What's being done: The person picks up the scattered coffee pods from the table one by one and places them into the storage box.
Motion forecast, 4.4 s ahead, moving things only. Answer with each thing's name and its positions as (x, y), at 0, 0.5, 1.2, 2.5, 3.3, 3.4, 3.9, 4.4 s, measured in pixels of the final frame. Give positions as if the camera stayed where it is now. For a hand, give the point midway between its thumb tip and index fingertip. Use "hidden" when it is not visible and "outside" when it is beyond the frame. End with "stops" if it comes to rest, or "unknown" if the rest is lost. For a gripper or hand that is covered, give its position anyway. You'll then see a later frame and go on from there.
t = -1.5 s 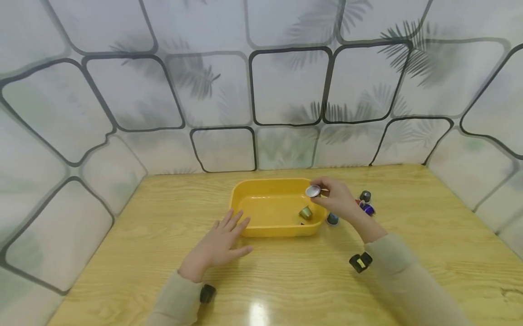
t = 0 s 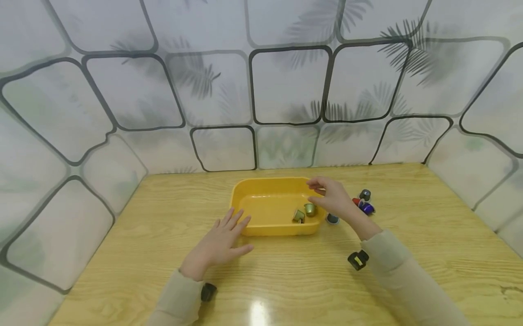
right hand: (307, 191) (321, 192) (352, 188) (363, 197) (362, 208) (362, 209) (363, 210) (362, 215)

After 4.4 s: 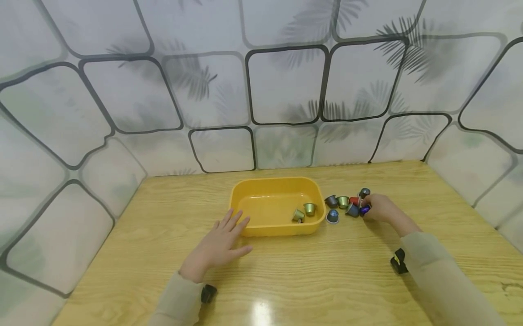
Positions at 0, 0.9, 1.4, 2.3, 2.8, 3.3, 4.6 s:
dark purple coffee pod: (364, 209) (365, 201) (351, 199) (317, 194) (307, 190) (304, 189) (308, 219)
right hand: (362, 213) (362, 202) (349, 201) (314, 197) (302, 192) (301, 190) (324, 187)

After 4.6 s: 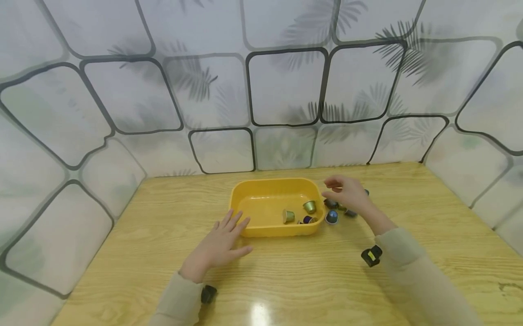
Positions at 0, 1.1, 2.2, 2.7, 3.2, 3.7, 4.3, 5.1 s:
dark gray-blue coffee pod: (366, 192) (366, 192) (366, 192) (362, 194) (360, 198) (361, 196) (359, 179) (348, 169)
right hand: (323, 188) (348, 181) (361, 184) (362, 190) (359, 198) (360, 194) (356, 176) (344, 172)

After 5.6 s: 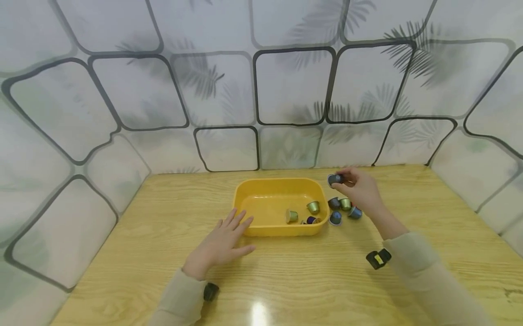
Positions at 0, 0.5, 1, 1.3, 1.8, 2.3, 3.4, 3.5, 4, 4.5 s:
dark gray-blue coffee pod: (335, 179) (310, 184) (303, 186) (303, 187) (303, 188) (304, 195) (303, 198) (303, 200) (306, 213) (306, 213)
right hand: (332, 179) (308, 184) (301, 185) (301, 186) (301, 188) (301, 195) (301, 198) (301, 198) (304, 196) (312, 195)

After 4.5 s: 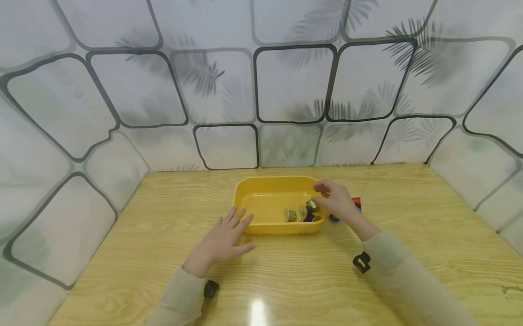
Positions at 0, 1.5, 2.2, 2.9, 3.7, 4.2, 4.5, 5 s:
blue coffee pod: (359, 209) (359, 209) (359, 209) (359, 209) (354, 210) (352, 203) (353, 199) (351, 195)
right hand: (312, 193) (345, 194) (346, 200) (350, 203) (346, 214) (345, 202) (345, 196) (342, 193)

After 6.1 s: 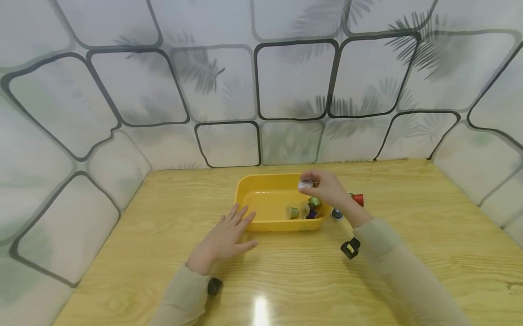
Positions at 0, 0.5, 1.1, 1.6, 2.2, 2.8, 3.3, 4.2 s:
blue coffee pod: (306, 184) (300, 182) (294, 193) stops
right hand: (299, 184) (294, 180) (293, 185) (302, 185) (338, 180) (355, 180) (360, 186) (358, 196)

